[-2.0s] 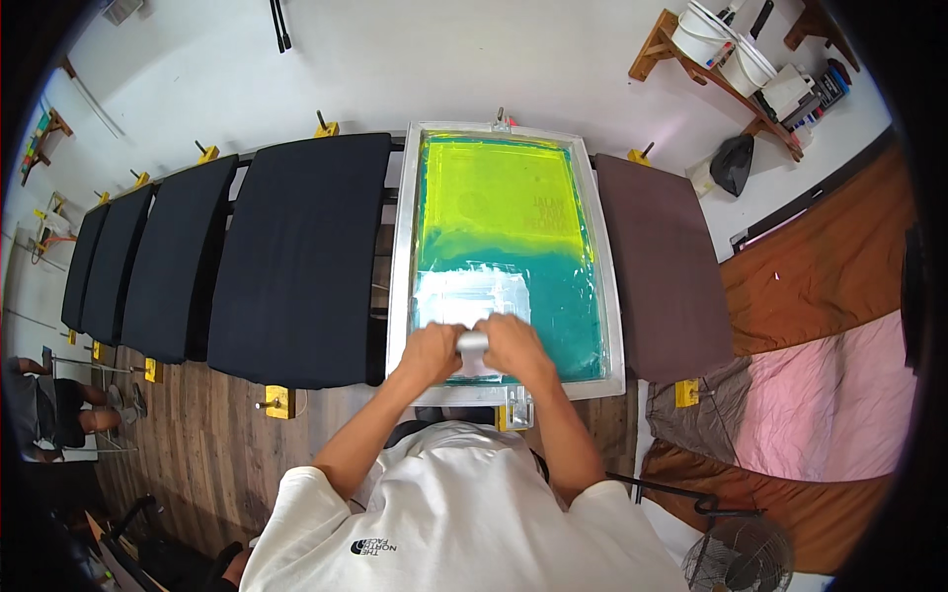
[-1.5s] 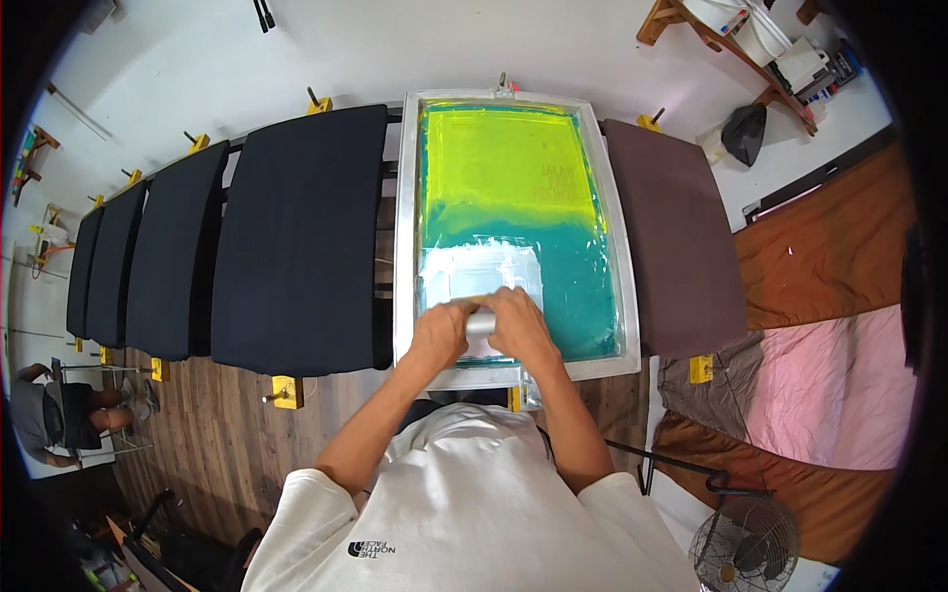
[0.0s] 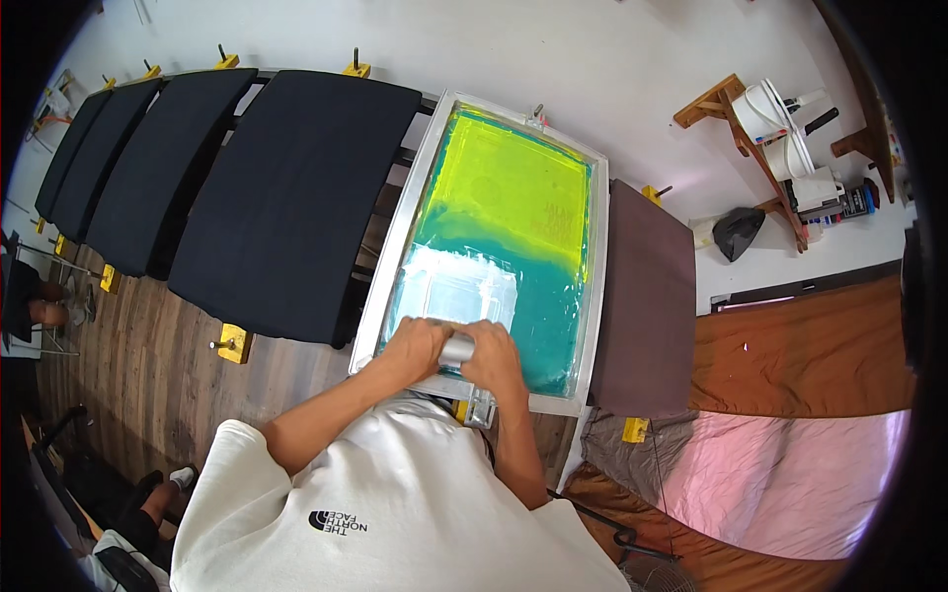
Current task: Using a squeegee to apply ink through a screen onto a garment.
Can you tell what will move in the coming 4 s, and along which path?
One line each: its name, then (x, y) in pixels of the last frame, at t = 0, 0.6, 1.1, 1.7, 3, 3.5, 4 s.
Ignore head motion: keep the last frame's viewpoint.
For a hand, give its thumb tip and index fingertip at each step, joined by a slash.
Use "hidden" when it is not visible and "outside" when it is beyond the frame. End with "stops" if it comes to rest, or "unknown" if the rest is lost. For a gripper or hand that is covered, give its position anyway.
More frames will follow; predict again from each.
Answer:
aluminum-handled squeegee: (456, 346) (451, 326) (448, 318) (459, 301) (460, 294) (444, 343) (462, 272)
left hand: (429, 352)/(448, 335) (426, 334)/(453, 311) (422, 326)/(446, 302) (436, 305)/(458, 292) (436, 300)/(455, 289) (421, 345)/(438, 331) (437, 275)/(447, 267)
right hand: (472, 357)/(462, 332) (469, 344)/(459, 319) (464, 343)/(457, 309) (479, 311)/(471, 293) (479, 308)/(472, 289) (464, 352)/(457, 338) (477, 289)/(470, 273)

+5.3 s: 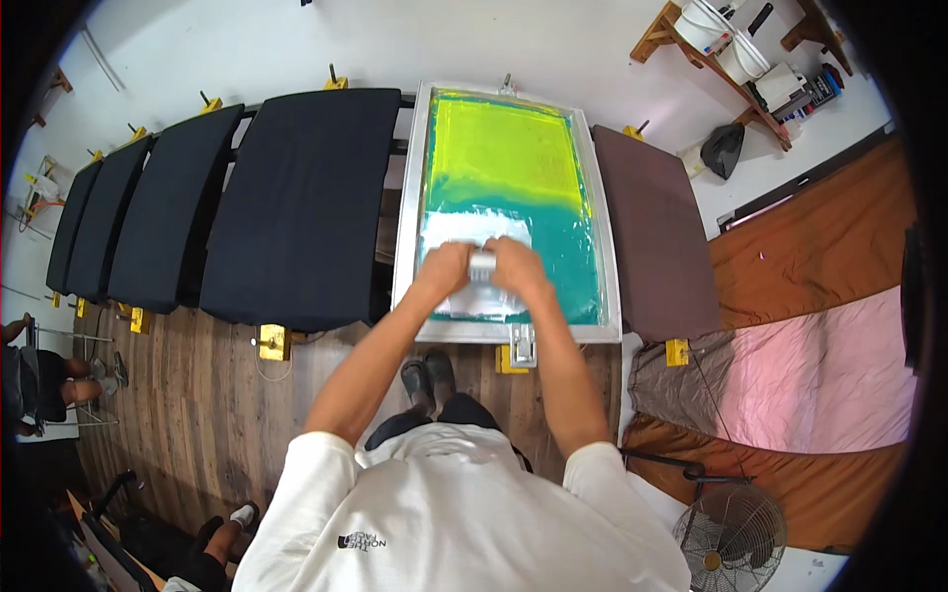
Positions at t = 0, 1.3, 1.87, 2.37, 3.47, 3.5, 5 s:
aluminum-handled squeegee: (481, 263) (469, 235) (480, 272) (485, 292) (476, 309) stops
left hand: (457, 269)/(476, 253) (449, 243)/(465, 231) (457, 279)/(468, 268) (461, 296)/(473, 287) (453, 320)/(467, 300) stops
right hand: (499, 272)/(487, 253) (486, 249)/(480, 238) (496, 287)/(485, 270) (500, 308)/(488, 287) (517, 366)/(505, 384) (516, 366)/(505, 386) (515, 369)/(512, 377)

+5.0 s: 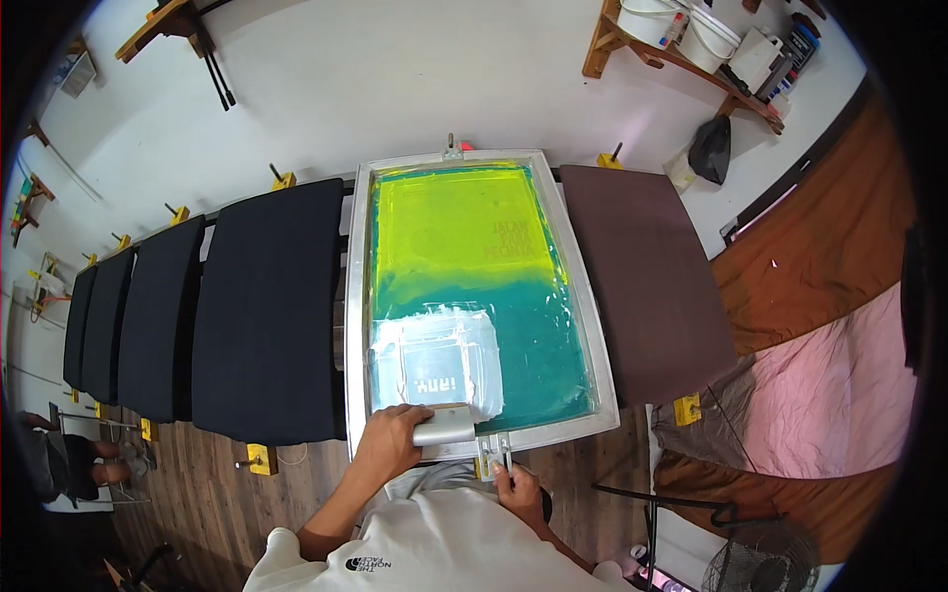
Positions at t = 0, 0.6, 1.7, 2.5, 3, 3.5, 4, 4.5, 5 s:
aluminum-handled squeegee: (437, 423) (437, 425) (440, 420) (440, 421) (440, 424) (440, 423) (440, 423) (443, 357) (429, 393)
left hand: (417, 440)/(428, 416) (417, 442)/(428, 417) (415, 436)/(429, 412) (417, 439)/(429, 414) (416, 442)/(429, 416) (418, 440)/(429, 414) (422, 435)/(433, 412) (423, 373)/(432, 360) (410, 417)/(427, 383)
right hand: (495, 467)/(496, 472) (495, 466)/(496, 474) (497, 464)/(501, 477) (496, 462)/(502, 479) (496, 462)/(500, 476) (498, 460)/(499, 470) (451, 427)/(446, 407) (468, 369)/(456, 360) (448, 404)/(440, 385)

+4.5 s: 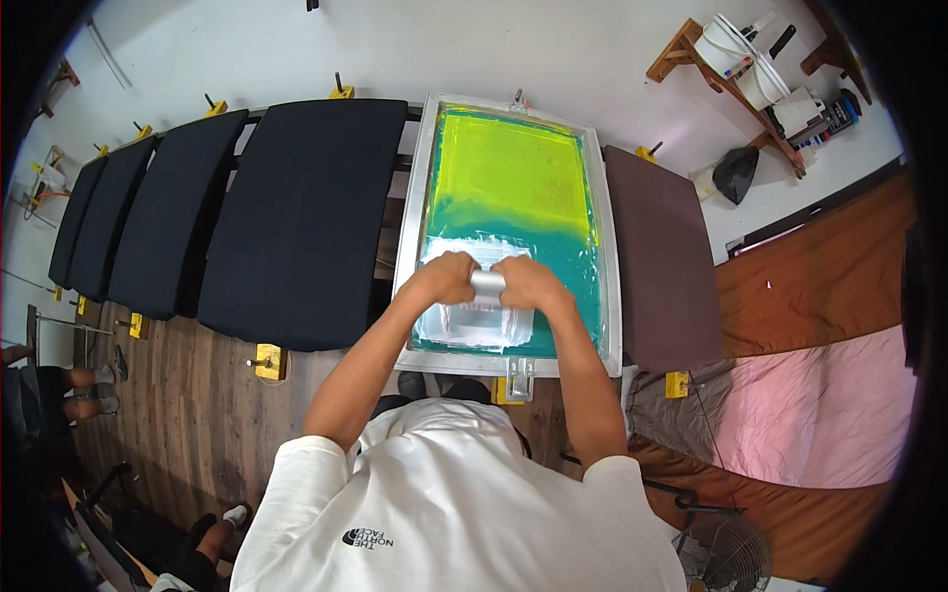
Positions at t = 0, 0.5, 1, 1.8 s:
aluminum-handled squeegee: (486, 283) (466, 315) (471, 319) (466, 307)
left hand: (465, 294)/(473, 284) (441, 336)/(466, 305) (456, 340)/(470, 308) (444, 324)/(453, 295)
right hand: (508, 298)/(497, 288) (482, 328)/(478, 309) (494, 340)/(482, 309) (486, 305)/(467, 295)

